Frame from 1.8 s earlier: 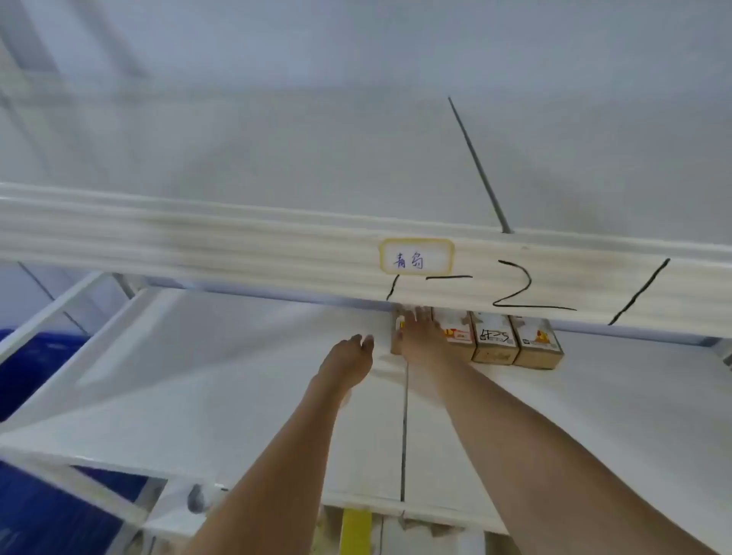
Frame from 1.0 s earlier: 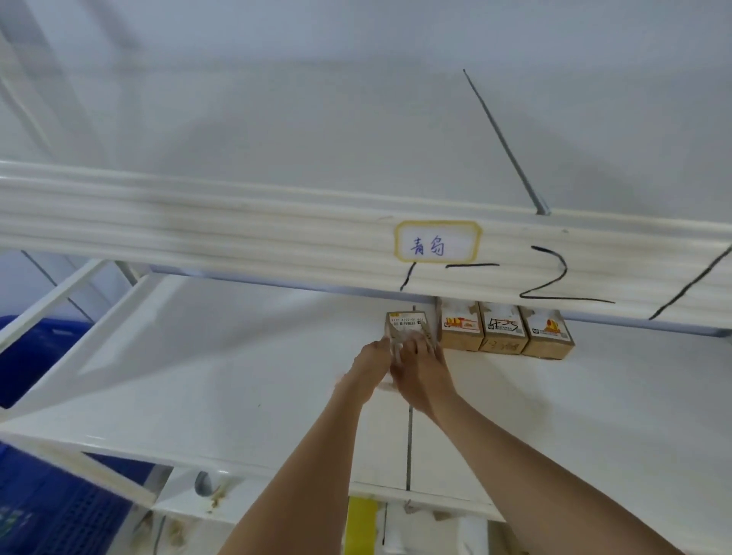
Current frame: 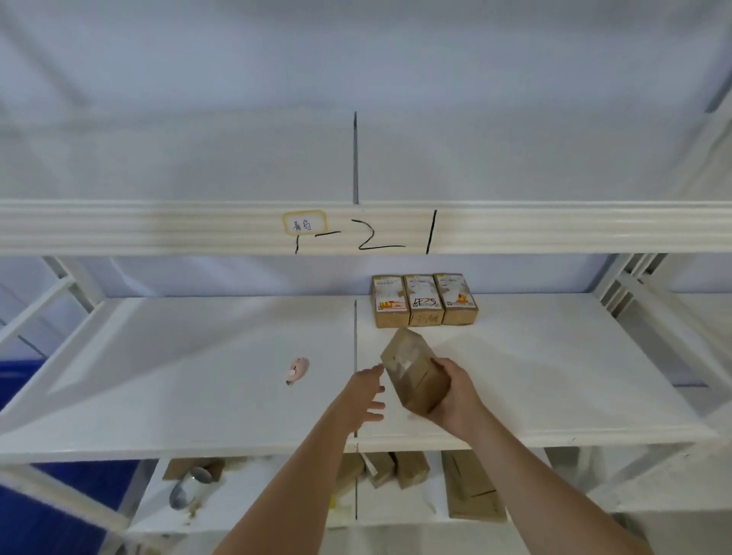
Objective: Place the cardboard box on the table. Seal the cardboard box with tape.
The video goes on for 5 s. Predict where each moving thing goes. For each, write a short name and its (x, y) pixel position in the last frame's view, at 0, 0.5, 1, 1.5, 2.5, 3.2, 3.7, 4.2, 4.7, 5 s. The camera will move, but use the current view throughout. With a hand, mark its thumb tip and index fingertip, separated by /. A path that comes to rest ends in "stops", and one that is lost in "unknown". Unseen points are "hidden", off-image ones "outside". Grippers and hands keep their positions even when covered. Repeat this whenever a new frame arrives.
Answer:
brown cardboard box: (414, 371) (416, 371) (418, 385) stops
yellow tape roll: (332, 501) (332, 501) (332, 501) (332, 501) (319, 486) (323, 506) (323, 507) (321, 507) (320, 517) (320, 517)
left hand: (383, 364)/(380, 376) (409, 375)/(402, 373) (404, 395)/(397, 382) (364, 383)/(373, 383) (314, 470)/(313, 468) (321, 472)/(312, 475) (332, 484)/(317, 473) (326, 480)/(320, 475) (322, 476)/(319, 496) (318, 474)/(320, 486)
right hand: (428, 358)/(410, 362) (444, 367)/(425, 374) (426, 379)/(441, 381) (425, 374)/(438, 365) (331, 475)/(329, 475) (321, 467)/(320, 466) (321, 472)/(321, 469) (319, 458)/(332, 471) (319, 464)/(327, 485) (310, 494)/(324, 483)

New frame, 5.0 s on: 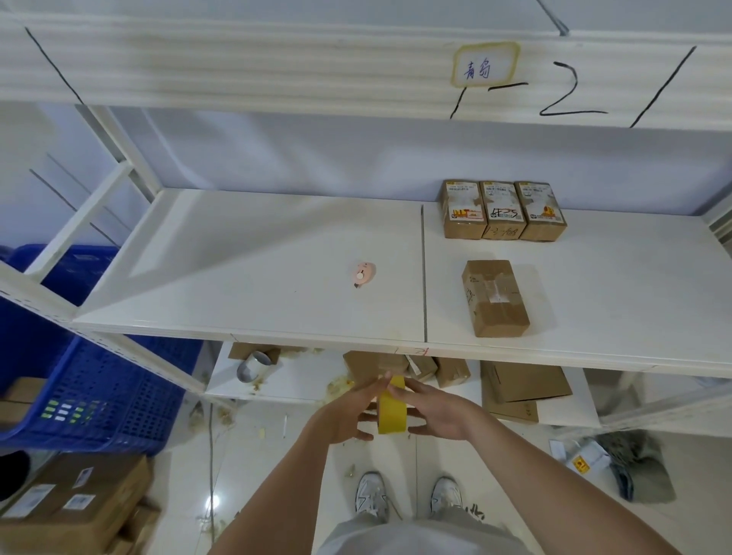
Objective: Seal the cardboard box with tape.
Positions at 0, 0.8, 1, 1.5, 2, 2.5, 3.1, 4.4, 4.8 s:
yellow tape roll: (391, 406) (389, 425) (385, 421) (385, 419) (385, 417) (384, 422) (382, 422) (374, 434) (383, 448)
small pink box cutter: (365, 274) (365, 274) (365, 274) (365, 274) (365, 274) (365, 274) (365, 274) (364, 289) (393, 344)
left hand: (394, 371)/(388, 381) (395, 418)/(390, 427) (397, 409)/(383, 387) (398, 403)/(388, 390) (395, 398)/(388, 393) (390, 392)/(384, 414) (392, 399)/(391, 409) (385, 413)/(387, 416) (387, 414)/(387, 417)
right hand: (386, 387)/(391, 379) (378, 383)/(383, 419) (377, 376)/(380, 408) (383, 395)/(386, 408) (387, 390)/(390, 413) (385, 385)/(382, 404) (379, 411)/(376, 411) (368, 287)/(368, 279) (388, 349)/(381, 344)

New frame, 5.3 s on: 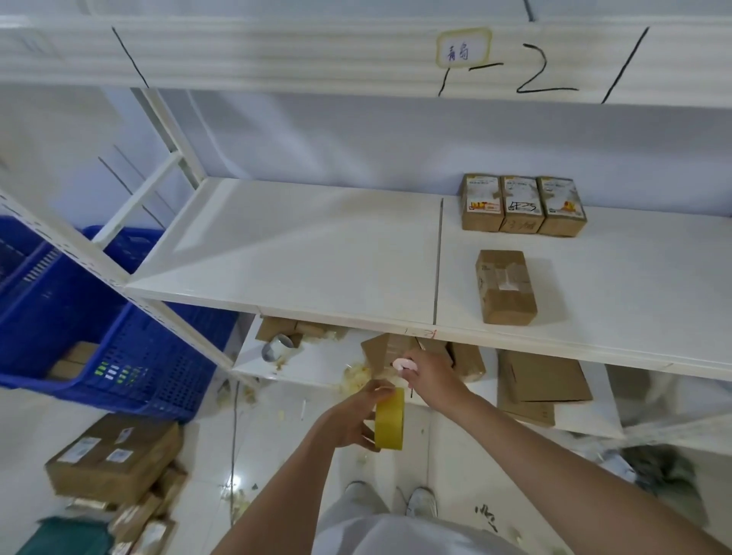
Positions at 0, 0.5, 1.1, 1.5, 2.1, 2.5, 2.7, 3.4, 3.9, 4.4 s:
yellow tape roll: (389, 419) (383, 419) (385, 420) (386, 422) (386, 424) (380, 437) (369, 447) (371, 400) (371, 384) (370, 391)
small pink box cutter: (405, 365) (391, 372) (395, 374) hidden hidden hidden (426, 368) (433, 296) stops
left hand: (392, 386)/(394, 394) (391, 385)/(389, 389) (392, 386)/(389, 393) (394, 389)/(391, 391) (394, 390)/(391, 391) (392, 405)/(385, 408) (378, 419)/(375, 421) (369, 371)/(374, 370) (374, 357)/(374, 352) (378, 363)/(380, 359)
right hand: (401, 368)/(399, 370) (393, 373)/(391, 380) (399, 375)/(399, 380) (405, 381)/(394, 389) (403, 384)/(394, 384) (420, 386)/(409, 384) (430, 373)/(426, 381) (428, 300)/(437, 300) (370, 333)/(374, 337) (379, 355)/(384, 359)

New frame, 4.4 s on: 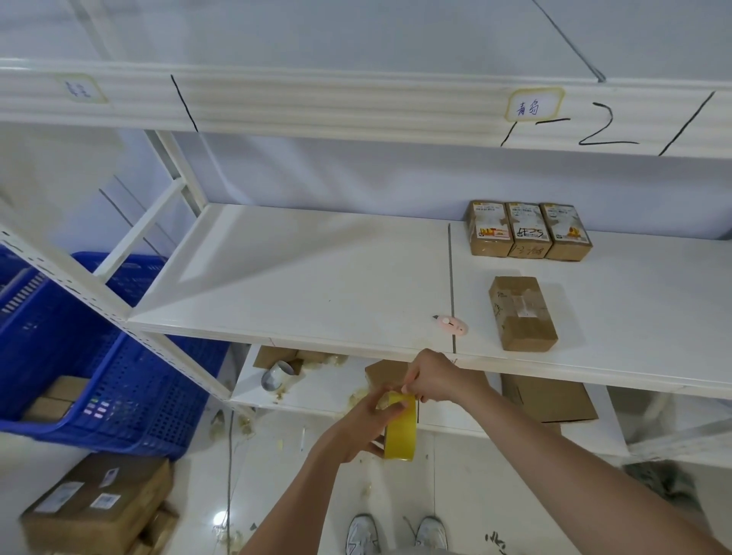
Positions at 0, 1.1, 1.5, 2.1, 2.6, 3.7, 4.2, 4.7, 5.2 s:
yellow tape roll: (399, 427) (373, 393) (368, 389) (368, 382) (366, 381) (370, 374) stops
small pink box cutter: (453, 326) (453, 326) (453, 326) (453, 326) (432, 318) (452, 325) stops
left hand: (406, 398)/(406, 392) (377, 364)/(373, 367) (373, 360)/(359, 380) (372, 355)/(363, 373) (370, 356)/(355, 368) (407, 378)/(411, 370) (410, 383)/(411, 371) (410, 372)/(412, 371) (410, 381)/(411, 381)
right hand: (406, 388)/(409, 391) (388, 342)/(382, 345) (387, 337)/(379, 342) (387, 333)/(385, 320) (422, 312)/(418, 311) (425, 371)/(421, 368) (423, 369)/(423, 370) (423, 372)/(424, 374) (424, 381)/(424, 381)

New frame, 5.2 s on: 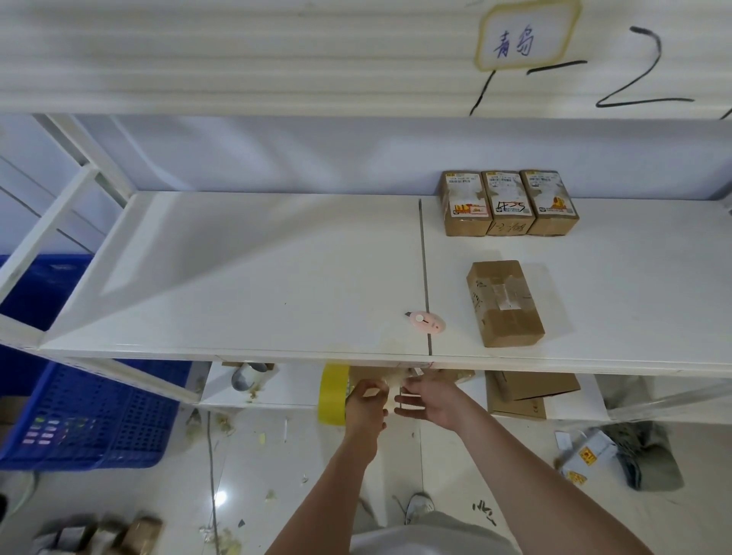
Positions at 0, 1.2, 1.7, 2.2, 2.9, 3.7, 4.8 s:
strip of clear tape: (395, 381) (400, 380) (400, 383) (397, 382) (396, 384) (387, 336) (394, 349)
left hand: (383, 387)/(385, 387) (389, 393)/(393, 389) (394, 396)/(398, 397) (395, 393)/(395, 395) (393, 393)/(393, 397) (385, 358)/(390, 361) (386, 353)/(390, 351)
right hand: (399, 385)/(399, 386) (407, 383)/(402, 385) (419, 386)/(405, 384) (396, 366)/(399, 368) (393, 363)/(394, 369) (404, 330)/(394, 315) (409, 340)/(397, 311)

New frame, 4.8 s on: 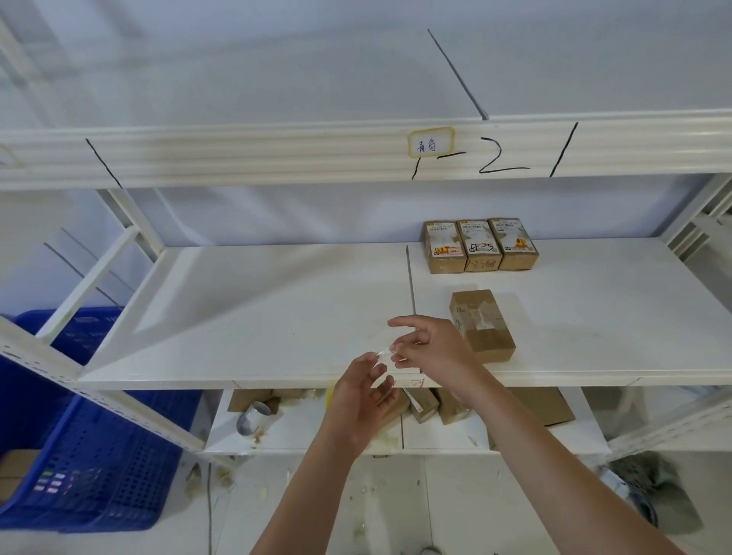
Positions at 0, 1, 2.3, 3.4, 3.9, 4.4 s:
strip of clear tape: (385, 355) (380, 330) (384, 344) (378, 302) (376, 298) (378, 279)
left hand: (380, 359)/(383, 357) (373, 317)/(379, 328) (367, 340)/(369, 345) (369, 299)/(365, 284) (366, 293)/(362, 272) (366, 276)/(359, 256)
right hand: (397, 346)/(387, 323) (397, 344)/(381, 316) (404, 347)/(396, 342) (390, 314)/(391, 314) (386, 309)/(384, 305) (400, 282)/(394, 274)

